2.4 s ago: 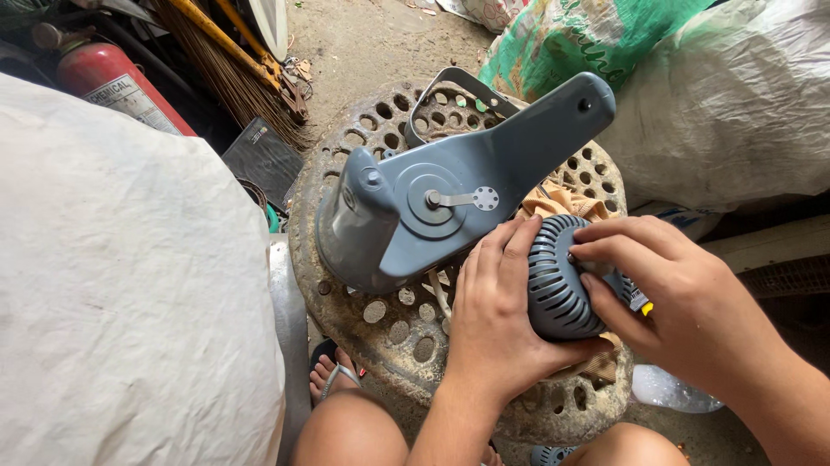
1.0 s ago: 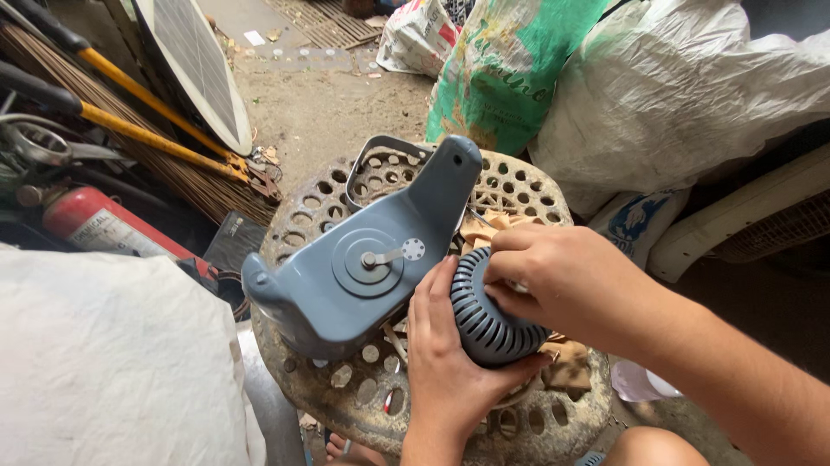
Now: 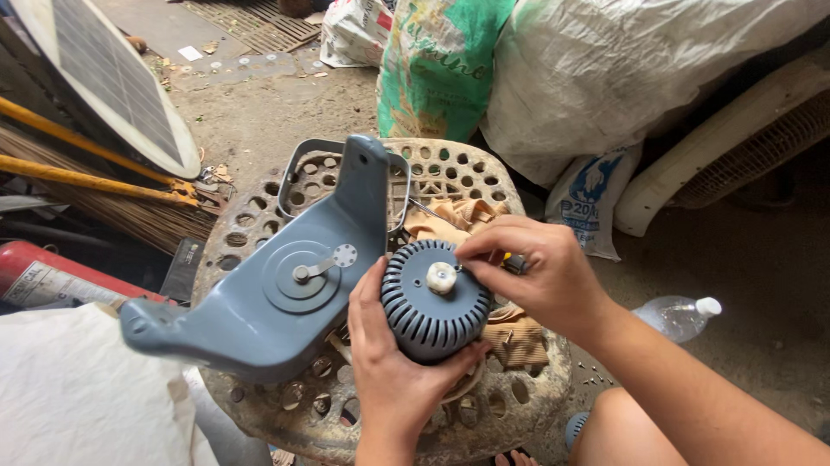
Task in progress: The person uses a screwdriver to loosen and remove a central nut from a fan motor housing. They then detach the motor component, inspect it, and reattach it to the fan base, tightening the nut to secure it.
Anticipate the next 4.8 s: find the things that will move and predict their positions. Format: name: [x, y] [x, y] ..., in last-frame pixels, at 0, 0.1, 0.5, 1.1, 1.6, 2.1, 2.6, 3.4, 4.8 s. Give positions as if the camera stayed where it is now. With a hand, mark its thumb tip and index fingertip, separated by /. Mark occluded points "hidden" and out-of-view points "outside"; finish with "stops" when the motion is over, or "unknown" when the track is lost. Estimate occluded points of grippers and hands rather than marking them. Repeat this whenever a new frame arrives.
gray vented fan motor housing: [436, 300] [436, 301] [434, 301] [432, 299] [434, 305] [436, 303] [433, 303] [421, 308] [432, 303]
left hand: [486, 343]/[380, 262] [483, 343]/[381, 261] [480, 342]/[385, 259] [476, 339]/[382, 260] [476, 347]/[389, 264] [476, 347]/[387, 265] [475, 346]/[379, 267] [471, 343]/[381, 259] [457, 349]/[370, 267]
right hand: [474, 270]/[465, 253] [472, 270]/[464, 253] [468, 281]/[465, 265] [528, 293]/[518, 256] [518, 302]/[522, 263] [518, 360]/[502, 337] [487, 275]/[479, 254] [414, 318]/[410, 278] [438, 334]/[441, 247]

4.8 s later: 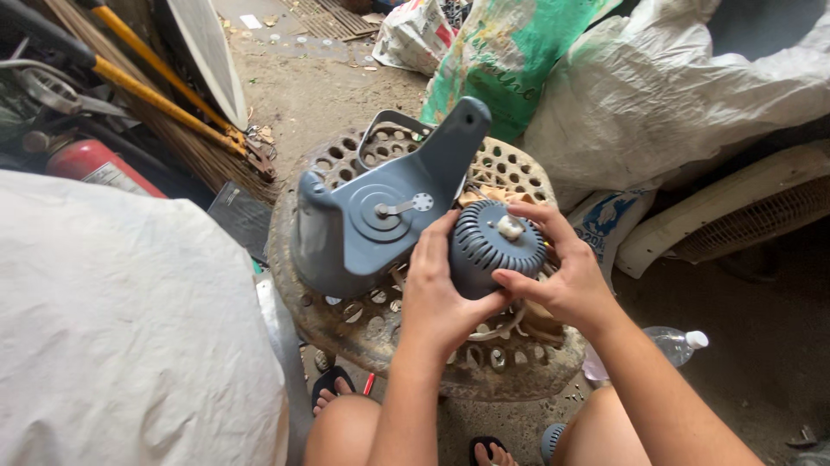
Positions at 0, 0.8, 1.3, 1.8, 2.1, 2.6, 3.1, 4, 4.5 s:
gray vented fan motor housing: [497, 250] [505, 265] [513, 258] [510, 253] [508, 250] [506, 251] [503, 252] stops
yellow and black screwdriver: hidden [540, 260] [656, 182] [677, 147] [669, 143] [679, 162] [596, 113] [703, 106] [657, 163]
left hand: [511, 288]/[453, 212] [530, 271]/[496, 220] [533, 267]/[501, 212] [530, 265]/[506, 214] [531, 264]/[506, 214] [530, 261]/[503, 216] [524, 265]/[500, 219] stops
right hand: [496, 275]/[510, 209] [552, 295]/[559, 263] [694, 199]/[683, 167] [742, 142]/[698, 111] [739, 133]/[689, 111] [751, 160]/[702, 124] [678, 93]/[676, 72] [765, 91]/[780, 66] [736, 123]/[740, 123]

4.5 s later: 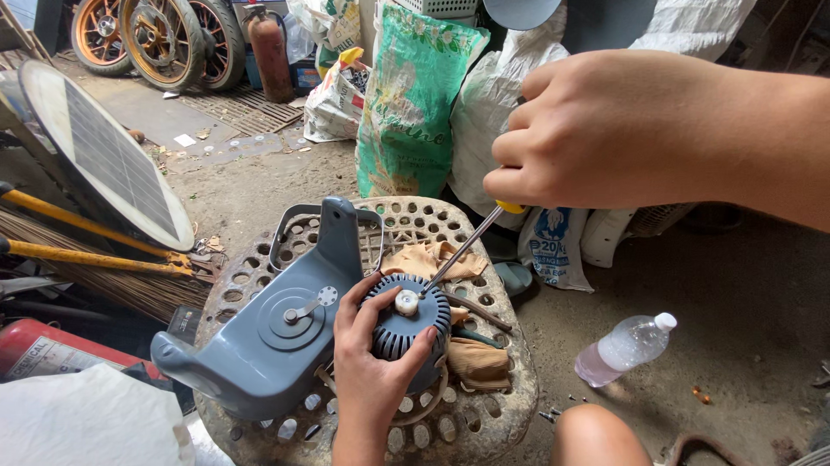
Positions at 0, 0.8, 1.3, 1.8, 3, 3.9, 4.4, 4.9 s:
gray vented fan motor housing: [410, 326] [410, 324] [408, 324] [409, 324] [426, 339] stops
yellow and black screwdriver: [508, 205] [498, 198] [498, 198] [495, 197] [462, 215] [467, 190] stops
left hand: [429, 331]/[397, 294] [428, 327]/[396, 290] [428, 328]/[396, 291] [428, 328]/[396, 291] [466, 255]/[462, 238] [470, 241]/[466, 224] [459, 233]/[468, 222] [458, 243]/[459, 223]
right hand: [550, 159]/[549, 161] [532, 155]/[527, 153] [533, 151]/[523, 147] [532, 154]/[520, 152] [513, 196]/[483, 149] [452, 88]/[508, 81] [488, 93]/[453, 50] [494, 57]/[475, 17]

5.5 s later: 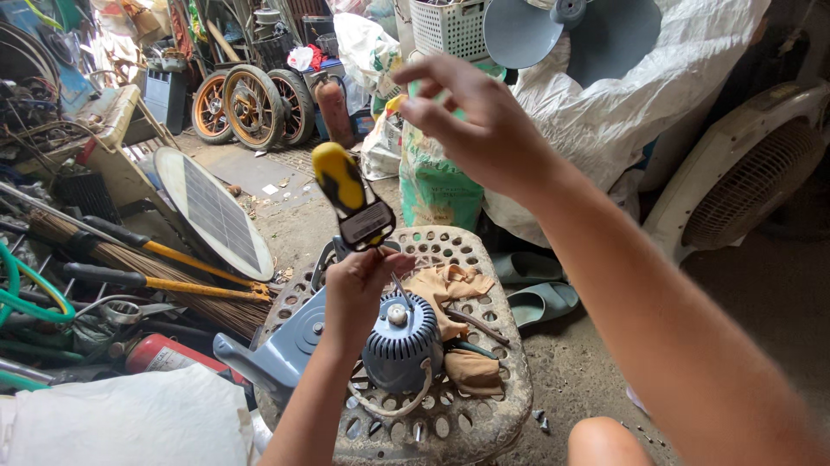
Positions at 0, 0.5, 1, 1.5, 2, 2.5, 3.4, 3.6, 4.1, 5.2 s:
gray vented fan motor housing: [402, 342] [402, 342] [402, 342] [402, 342] [402, 342] [402, 342] [402, 342] [402, 342] [402, 342] [429, 349]
yellow and black screwdriver: [367, 233] [409, 223] [438, 221] [411, 225] [378, 226] [384, 225] [399, 230] [360, 254] [372, 251] [432, 220]
left hand: [399, 256]/[403, 253] [409, 273]/[412, 263] [448, 225]/[415, 172] [424, 237]/[421, 216] [400, 256]/[410, 254] [412, 263]/[417, 244] [413, 278]/[416, 264] [399, 291]/[402, 278] [415, 280]/[418, 269] [424, 311]/[425, 310]
right hand: [397, 122]/[397, 96] [401, 242]/[393, 239] [405, 259]/[399, 252] [407, 276]/[402, 273] [408, 281]/[398, 287] [411, 283]/[401, 278] [408, 291]/[411, 282] [412, 309]/[398, 296] [415, 300]/[414, 290] [423, 249]/[420, 247]

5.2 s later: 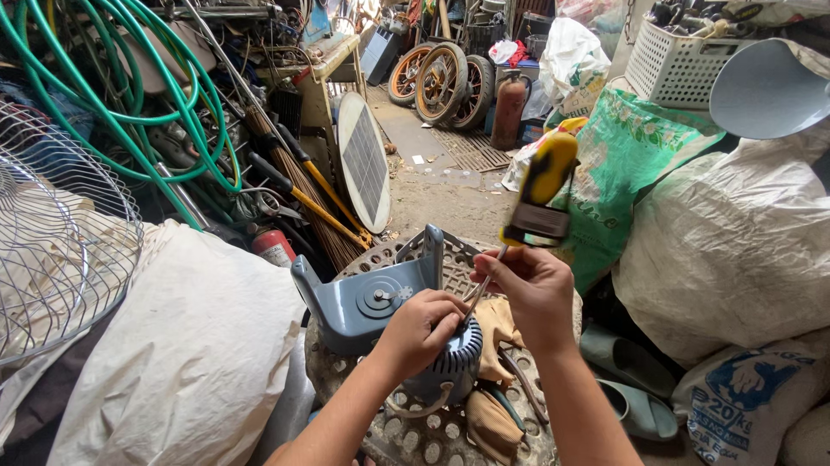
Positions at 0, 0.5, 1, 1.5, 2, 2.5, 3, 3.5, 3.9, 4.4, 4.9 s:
gray vented fan motor housing: [447, 359] [447, 349] [445, 346] [446, 346] [437, 354] [424, 350] [414, 347] [419, 344] [425, 344] [414, 341] [414, 341]
yellow and black screwdriver: [514, 237] [523, 236] [540, 256] [539, 252] [534, 262] [572, 249] [541, 246] [522, 247] [518, 226] [500, 229] [507, 238]
left hand: [457, 319]/[460, 320] [464, 380]/[450, 300] [460, 375]/[450, 304] [457, 376]/[450, 305] [451, 328]/[449, 319] [447, 320]/[447, 313] [437, 323]/[443, 309] [439, 327]/[443, 311] [444, 331]/[448, 312] [471, 285]/[481, 275] [475, 289]/[472, 277]
right hand: [488, 260]/[487, 256] [490, 258]/[488, 259] [502, 262]/[498, 259] [502, 261]/[498, 258] [499, 266]/[493, 267] [524, 256]/[525, 243] [503, 255]/[543, 211] [492, 255]/[529, 218] [491, 231]/[528, 194] [461, 252]/[487, 208] [493, 63]/[572, 60]

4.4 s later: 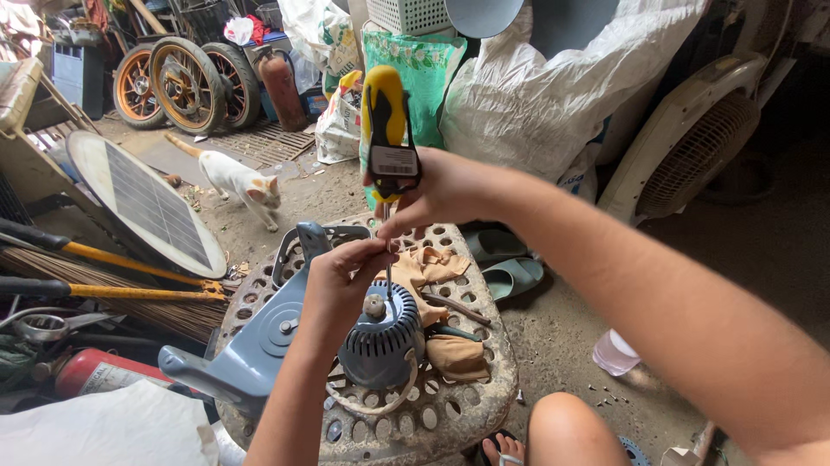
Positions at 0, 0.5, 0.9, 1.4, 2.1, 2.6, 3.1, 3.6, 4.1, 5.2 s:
yellow and black screwdriver: [388, 194] [396, 200] [382, 199] [394, 200] [372, 201] [380, 211] [381, 194] [376, 196] [366, 204] [379, 203]
left hand: [390, 258]/[392, 245] [397, 259]/[387, 250] [396, 261]/[387, 254] [403, 265]/[384, 269] [399, 263]/[378, 269] [400, 274]/[383, 271] [394, 277]/[389, 267] [387, 280]/[396, 267] [383, 221]/[387, 207] [388, 245]/[399, 228]
right hand: [375, 232]/[367, 181] [317, 33]/[375, 10] [370, 130]/[354, 113] [353, 130]/[362, 89] [411, 173]/[437, 100] [367, 244]/[369, 240] [377, 233]/[365, 230] [377, 244]/[357, 229] [367, 266]/[370, 239] [389, 273]/[380, 263]

